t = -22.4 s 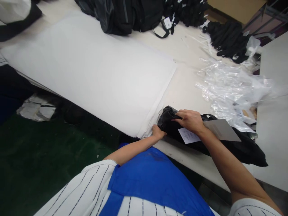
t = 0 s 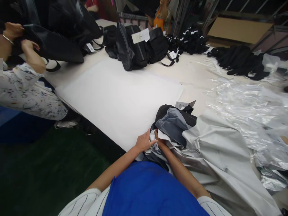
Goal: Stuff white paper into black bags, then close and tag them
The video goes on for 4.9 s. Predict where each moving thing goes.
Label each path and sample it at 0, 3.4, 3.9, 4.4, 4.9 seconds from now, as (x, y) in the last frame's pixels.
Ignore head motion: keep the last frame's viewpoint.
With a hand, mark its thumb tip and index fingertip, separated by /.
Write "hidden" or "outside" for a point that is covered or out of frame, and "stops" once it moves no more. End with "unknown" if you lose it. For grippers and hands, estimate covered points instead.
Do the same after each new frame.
black bag with gray lining: (173, 132) (184, 132) (180, 131) (194, 149) (191, 148)
large white paper sheet: (214, 156) (165, 148) (165, 147) (183, 162) (181, 160)
left hand: (155, 139)/(151, 128) (172, 151)/(177, 147) (151, 148)/(149, 145) (152, 144)/(152, 143) (152, 152)/(157, 153)

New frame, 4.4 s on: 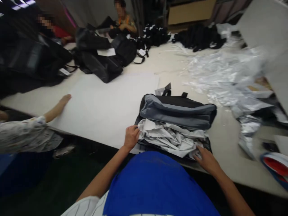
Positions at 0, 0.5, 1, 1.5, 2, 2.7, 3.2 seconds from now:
black bag with gray lining: (176, 123) (177, 124) (177, 125) (177, 125) (172, 123) (176, 124) (169, 125)
left hand: (141, 132)/(141, 132) (143, 140)/(148, 138) (160, 145)/(158, 144) (154, 135)/(156, 134) (154, 131)/(156, 124) (166, 136)/(169, 130) (174, 138)/(174, 129)

